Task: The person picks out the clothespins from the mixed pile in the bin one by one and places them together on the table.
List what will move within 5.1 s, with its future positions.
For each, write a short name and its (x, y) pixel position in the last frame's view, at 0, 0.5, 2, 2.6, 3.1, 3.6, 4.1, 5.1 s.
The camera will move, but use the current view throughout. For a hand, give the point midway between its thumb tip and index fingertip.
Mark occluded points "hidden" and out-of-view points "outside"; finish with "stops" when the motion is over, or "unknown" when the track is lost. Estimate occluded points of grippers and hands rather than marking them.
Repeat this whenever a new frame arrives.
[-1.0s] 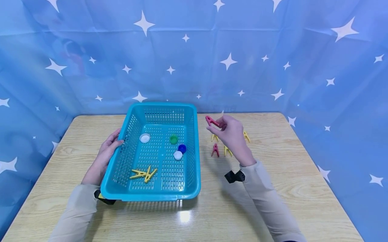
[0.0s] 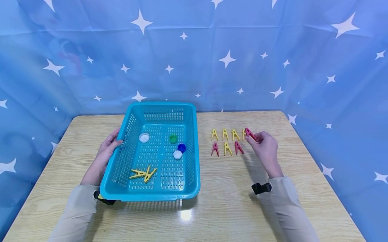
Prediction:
red clothespin: (250, 134) (255, 143) (247, 148) stops
right hand: (255, 138) (260, 147) (255, 147) (244, 135) (232, 130) (212, 126) (190, 123) (152, 142)

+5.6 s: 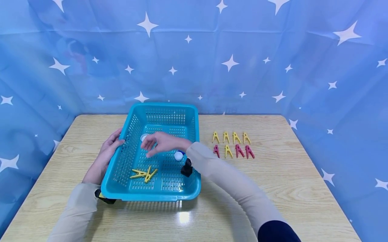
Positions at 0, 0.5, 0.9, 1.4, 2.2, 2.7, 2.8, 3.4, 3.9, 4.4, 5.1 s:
yellow clothespin: (149, 175) (149, 175) (149, 175) (149, 175) (149, 175) (150, 172) (149, 170) (149, 154) (153, 143) (162, 136) (180, 134)
right hand: (148, 153) (151, 159) (154, 167) (154, 171) (156, 171) (156, 169) (156, 167) (157, 153) (161, 144) (171, 138) (189, 138)

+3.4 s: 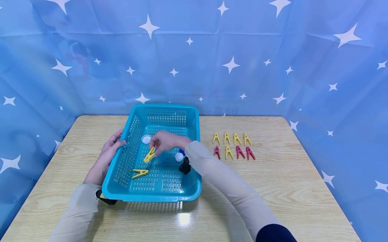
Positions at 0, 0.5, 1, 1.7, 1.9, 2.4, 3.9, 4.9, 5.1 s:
yellow clothespin: (150, 155) (154, 144) (163, 137) (182, 136) (190, 135) (212, 132) (235, 162) (233, 168) (233, 169)
right hand: (158, 154) (162, 145) (172, 139) (190, 139) (198, 139) (219, 137) (242, 168) (239, 176) (238, 177)

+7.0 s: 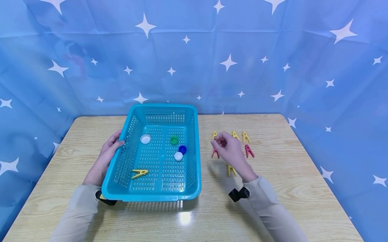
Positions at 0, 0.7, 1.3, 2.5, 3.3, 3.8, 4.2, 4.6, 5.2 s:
right hand: (218, 142) (188, 130) (159, 135) (138, 158) (145, 169) (145, 171) (147, 166) stops

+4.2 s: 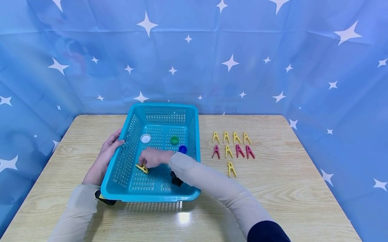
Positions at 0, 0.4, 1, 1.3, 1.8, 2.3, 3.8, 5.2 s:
yellow clothespin: (142, 168) (143, 168) (141, 170) (143, 166) (142, 156) (145, 146) (191, 131) (246, 148)
right hand: (147, 166) (147, 167) (149, 167) (152, 165) (150, 157) (152, 148) (198, 135) (252, 153)

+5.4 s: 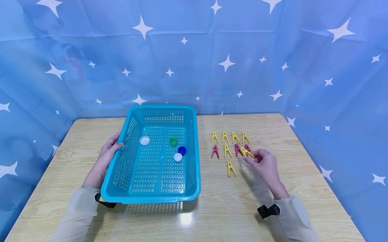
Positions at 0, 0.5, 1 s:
yellow clothespin: (247, 153) (245, 162) (243, 165)
right hand: (253, 158) (250, 166) (249, 171)

